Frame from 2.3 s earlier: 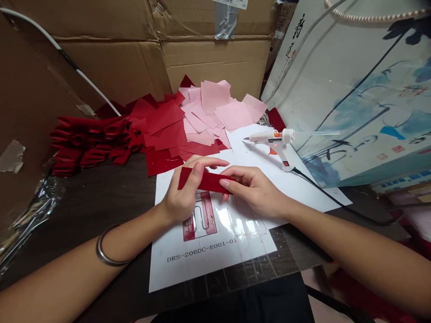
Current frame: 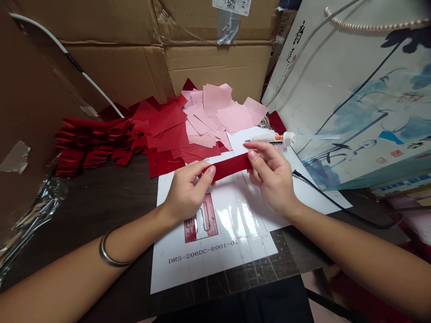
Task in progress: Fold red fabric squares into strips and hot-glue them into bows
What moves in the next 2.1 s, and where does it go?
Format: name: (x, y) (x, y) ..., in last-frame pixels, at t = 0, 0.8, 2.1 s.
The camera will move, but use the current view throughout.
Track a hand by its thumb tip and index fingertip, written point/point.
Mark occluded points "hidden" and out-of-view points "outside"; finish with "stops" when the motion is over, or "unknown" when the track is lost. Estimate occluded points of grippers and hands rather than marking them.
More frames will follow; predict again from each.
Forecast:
folded red fabric strip: (228, 167) (88, 113) (89, 123)
left hand: (215, 169)/(215, 182) (98, 106)/(89, 120) (94, 119)/(97, 118)
right hand: (248, 154)/(243, 149) (242, 163)/(237, 158) (235, 170)/(231, 171)

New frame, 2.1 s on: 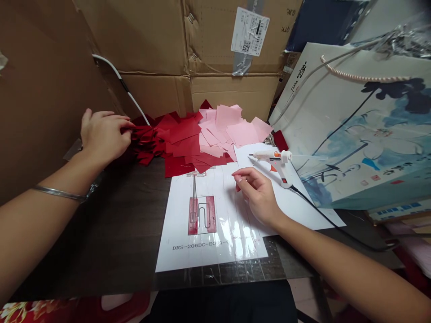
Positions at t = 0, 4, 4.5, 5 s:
left hand: (132, 127)/(134, 125) (220, 168)/(222, 172) (219, 167)/(220, 170) (220, 166)/(222, 167)

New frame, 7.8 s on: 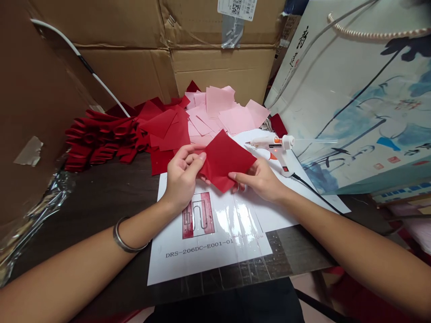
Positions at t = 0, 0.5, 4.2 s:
red fabric square: (226, 161) (217, 165) (222, 172)
left hand: (207, 154)/(205, 149) (215, 165)/(213, 174) (219, 163)/(217, 165)
right hand: (229, 172)/(230, 174) (229, 171)/(225, 166) unknown

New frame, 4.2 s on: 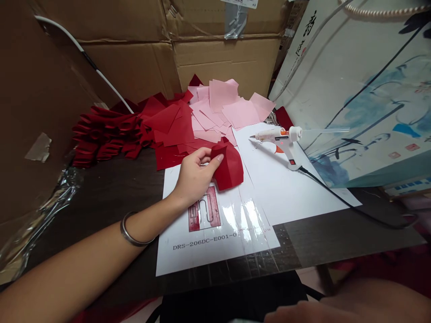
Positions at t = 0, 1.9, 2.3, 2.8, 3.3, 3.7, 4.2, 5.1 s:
red fabric square: (228, 165) (228, 164) (227, 163) (225, 152) (224, 159) (225, 161) (230, 157) (228, 158)
left hand: (224, 156)/(222, 159) (224, 157)/(222, 159) (224, 155)/(224, 155) (214, 146)/(214, 163) (212, 154)/(206, 145) (215, 158)/(212, 146) (206, 144)/(204, 138) (148, 113)/(148, 113)

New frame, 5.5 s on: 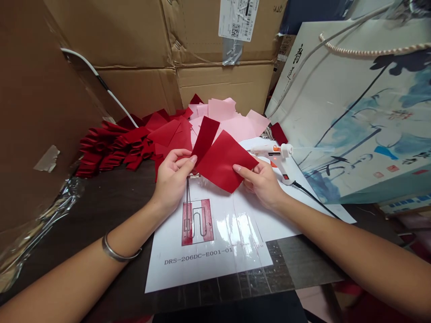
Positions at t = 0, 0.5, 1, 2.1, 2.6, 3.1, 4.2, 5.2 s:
folded red fabric strip: (205, 142) (206, 144) (207, 144) (205, 144) (111, 133) hidden hidden hidden
red fabric square: (226, 161) (227, 159) (226, 160) (226, 160) (225, 161) (221, 174) (226, 183) (227, 183)
left hand: (197, 157)/(191, 155) (197, 158)/(191, 154) (196, 158)/(190, 154) (195, 156)/(188, 153) (158, 123)/(153, 122) (216, 170)/(208, 148) (215, 185)/(217, 180) (225, 200)/(223, 182)
right hand: (233, 166)/(239, 169) (234, 164)/(235, 164) (233, 165)/(235, 165) (234, 164)/(242, 172) (233, 165)/(232, 163) (230, 170)/(226, 166) (229, 193)/(230, 191) (239, 190)/(234, 183)

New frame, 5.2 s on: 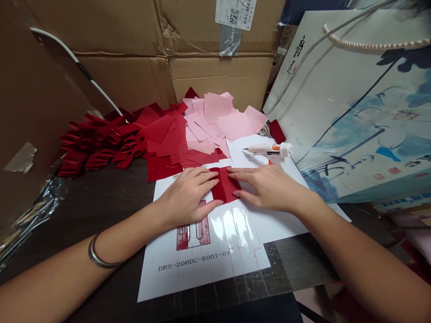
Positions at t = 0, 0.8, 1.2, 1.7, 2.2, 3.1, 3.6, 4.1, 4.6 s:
right hand: (237, 191)/(232, 183) (244, 183)/(232, 180) (234, 189)/(229, 180) (235, 189)/(230, 179) (235, 188)/(229, 179) (235, 186)/(229, 179) (240, 174)/(237, 174) (232, 175)/(237, 182) (232, 189)/(222, 178)

